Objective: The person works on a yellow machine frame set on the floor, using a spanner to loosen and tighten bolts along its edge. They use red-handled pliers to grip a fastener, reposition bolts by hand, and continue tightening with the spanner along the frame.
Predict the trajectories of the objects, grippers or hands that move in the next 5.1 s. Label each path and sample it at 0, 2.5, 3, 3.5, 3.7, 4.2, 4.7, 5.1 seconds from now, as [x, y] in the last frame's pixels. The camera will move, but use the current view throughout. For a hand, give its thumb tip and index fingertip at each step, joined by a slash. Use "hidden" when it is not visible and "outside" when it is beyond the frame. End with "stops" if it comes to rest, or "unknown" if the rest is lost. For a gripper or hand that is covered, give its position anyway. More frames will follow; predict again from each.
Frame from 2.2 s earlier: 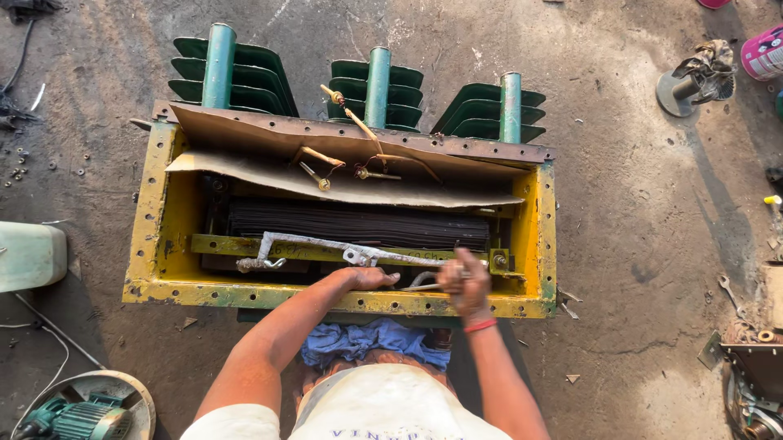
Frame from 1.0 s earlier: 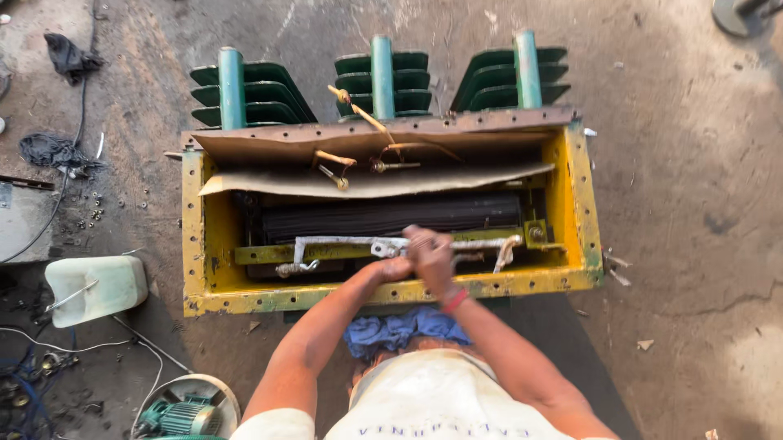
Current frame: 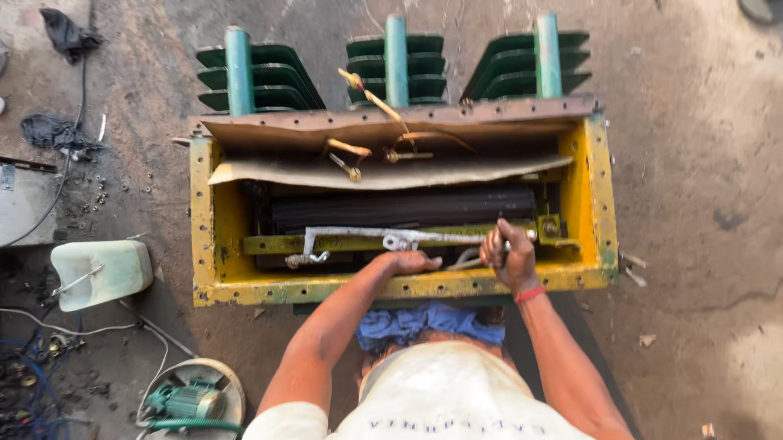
silver double-ended ring spanner: [467, 263] hidden [485, 294] [452, 288] [485, 293] [489, 293] [461, 293] [450, 272]
left hand: [450, 266]/[440, 279] [445, 276]/[441, 289] [449, 283]/[436, 291] [445, 277]/[439, 287] [446, 284]/[434, 289] [446, 286]/[434, 294] [448, 284]/[442, 291] [449, 285]/[453, 277]
right hand: [500, 232]/[502, 261] [444, 273]/[440, 274] [538, 252]/[541, 277] [464, 254]/[465, 280] [545, 253]/[540, 280] [543, 256]/[543, 283] [471, 258]/[465, 265] [452, 256]/[453, 281]

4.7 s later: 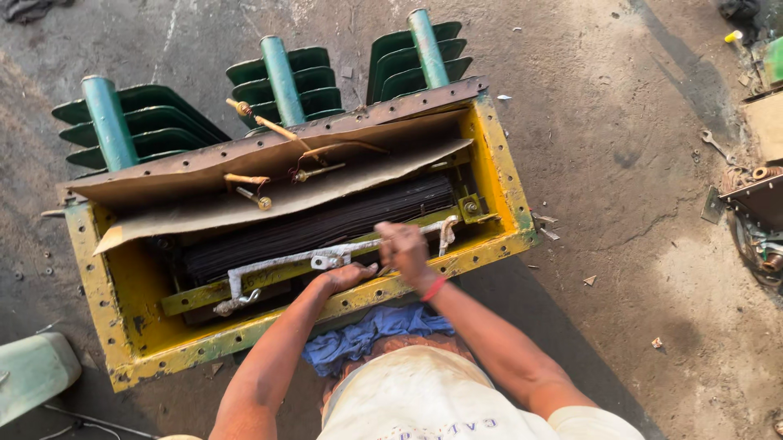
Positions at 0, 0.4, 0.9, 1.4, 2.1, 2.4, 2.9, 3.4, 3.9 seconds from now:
silver double-ended ring spanner: [384, 269] [365, 251] [398, 284] [421, 259] [399, 253] [389, 255] [370, 257] [408, 252] [412, 254]
left hand: [383, 269]/[382, 278] [383, 270]/[388, 262] [386, 255]/[388, 256] [392, 270]/[387, 276] [390, 259]/[385, 273] [385, 257]/[391, 272] [383, 257]/[392, 266] [392, 262]/[389, 281] [383, 266]/[373, 290]
right hand: [384, 234]/[382, 243] [363, 235]/[372, 259] [389, 296]/[404, 314] [453, 207]/[463, 230] [428, 211]/[441, 236] [315, 254]/[329, 275] [370, 232]/[389, 251] [437, 213]/[449, 241] [426, 217]/[448, 239]

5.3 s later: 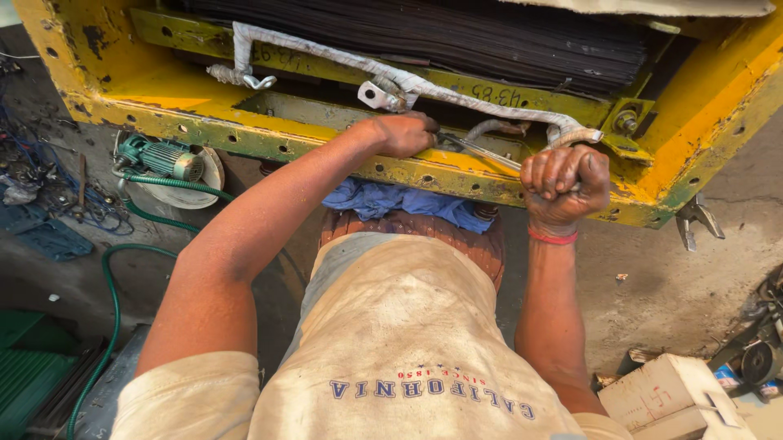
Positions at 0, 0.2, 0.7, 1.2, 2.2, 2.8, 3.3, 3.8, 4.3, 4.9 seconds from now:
silver double-ended ring spanner: [499, 158] [497, 160] [504, 149] [513, 162] [510, 159] [501, 163] [500, 173] [504, 170] [488, 231] [207, 149]
left hand: [432, 140]/[436, 131] [425, 138]/[436, 130] [433, 136]/[425, 135] [434, 135]/[424, 126] [427, 132]/[418, 129] [423, 137]/[418, 136] [448, 153]/[440, 160] [484, 155]/[464, 159] [449, 237]/[442, 206] [187, 129]/[236, 126]
right hand: [592, 158]/[566, 186] [598, 164]/[573, 191] [589, 127]/[581, 159] [567, 151]/[577, 162] [576, 138]/[582, 179] [609, 151]/[581, 191] [580, 158]/[580, 198] [576, 148]/[565, 187] [601, 251]/[562, 267] [413, 189]/[414, 177]

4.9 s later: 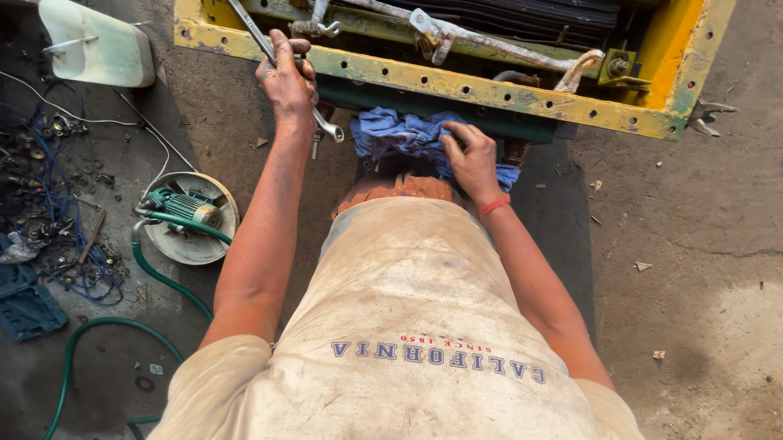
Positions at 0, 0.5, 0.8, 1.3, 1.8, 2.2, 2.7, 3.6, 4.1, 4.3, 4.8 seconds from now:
silver double-ended ring spanner: [281, 64] [246, 51] outside [296, 30] [292, 30] [290, 32] [289, 26] [288, 14] stops
left hand: [275, 33]/[308, 51] [251, 30]/[277, 50] [281, 6]/[284, 23] [299, 17]/[295, 26] [299, 21]/[294, 28] [296, 28]/[293, 31] [295, 22]/[290, 23] [292, 7]/[289, 10] stops
right hand: [446, 137]/[446, 125] [410, 110]/[421, 106] [433, 95]/[439, 88] [458, 80]/[455, 76] [462, 84]/[468, 83] [455, 85]/[463, 82] [458, 84]/[461, 79] [466, 76]/[462, 75] [460, 76]/[462, 77] stops

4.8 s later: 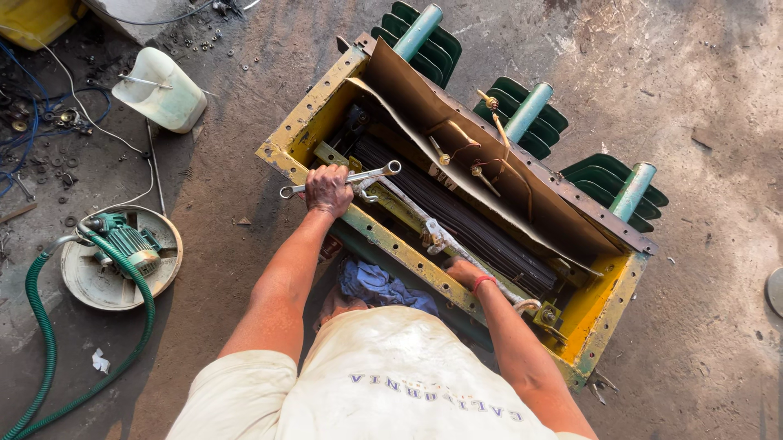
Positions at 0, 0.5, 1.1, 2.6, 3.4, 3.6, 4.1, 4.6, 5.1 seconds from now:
silver double-ended ring spanner: [341, 180] [342, 178] [343, 178] [343, 180] [344, 182] [343, 183] [341, 187] [498, 297] [482, 315]
left hand: [346, 176]/[344, 177] [348, 174]/[345, 177] [350, 172]/[345, 175] [348, 176]/[344, 179] [349, 177]/[344, 180] [349, 177]/[344, 180] [352, 187]/[344, 187] [481, 301]/[477, 297] [441, 296]/[435, 297]
right hand: [436, 273]/[438, 271] [440, 270]/[440, 260] [437, 271]/[437, 263] [440, 282]/[440, 272] [441, 285]/[440, 274] [438, 289]/[437, 276] [437, 290]/[433, 285] [574, 291]/[543, 302] [561, 313]/[540, 324]

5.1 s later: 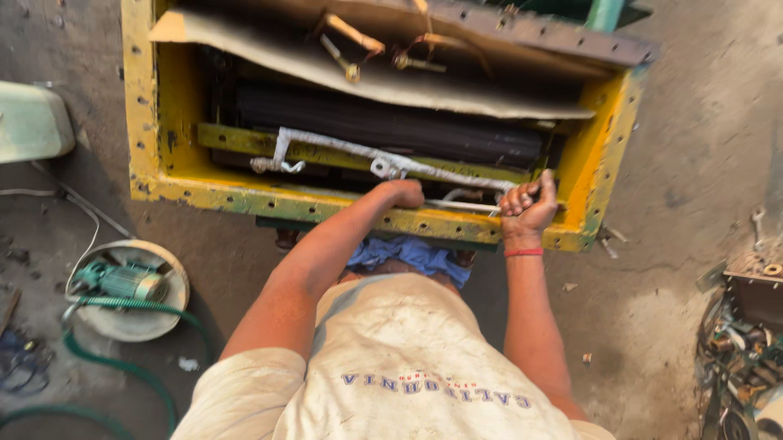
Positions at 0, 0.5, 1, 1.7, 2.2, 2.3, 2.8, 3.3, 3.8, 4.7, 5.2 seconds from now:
silver double-ended ring spanner: [472, 207] [467, 198] [471, 197] [416, 175] [459, 191] [468, 195] [460, 194] [465, 193] [455, 200] [450, 204] [413, 178]
left hand: [424, 202]/[419, 202] [425, 197]/[421, 198] [426, 195]/[427, 194] [439, 181]/[444, 188] [424, 199]/[426, 199] [421, 197]/[421, 196] [414, 188]/[413, 186] [416, 190]/[415, 188] [443, 188]/[429, 190] [457, 210]/[446, 207] [450, 188]/[439, 195]
right hand: [554, 173]/[535, 194] [541, 153]/[529, 172] [541, 148]/[530, 167] [409, 178]/[416, 198] [516, 150]/[503, 171] [539, 156]/[522, 177] [534, 156]/[520, 174] [534, 157]/[521, 177] [497, 168]/[497, 200] [457, 193]/[477, 214] [416, 182]/[423, 200]

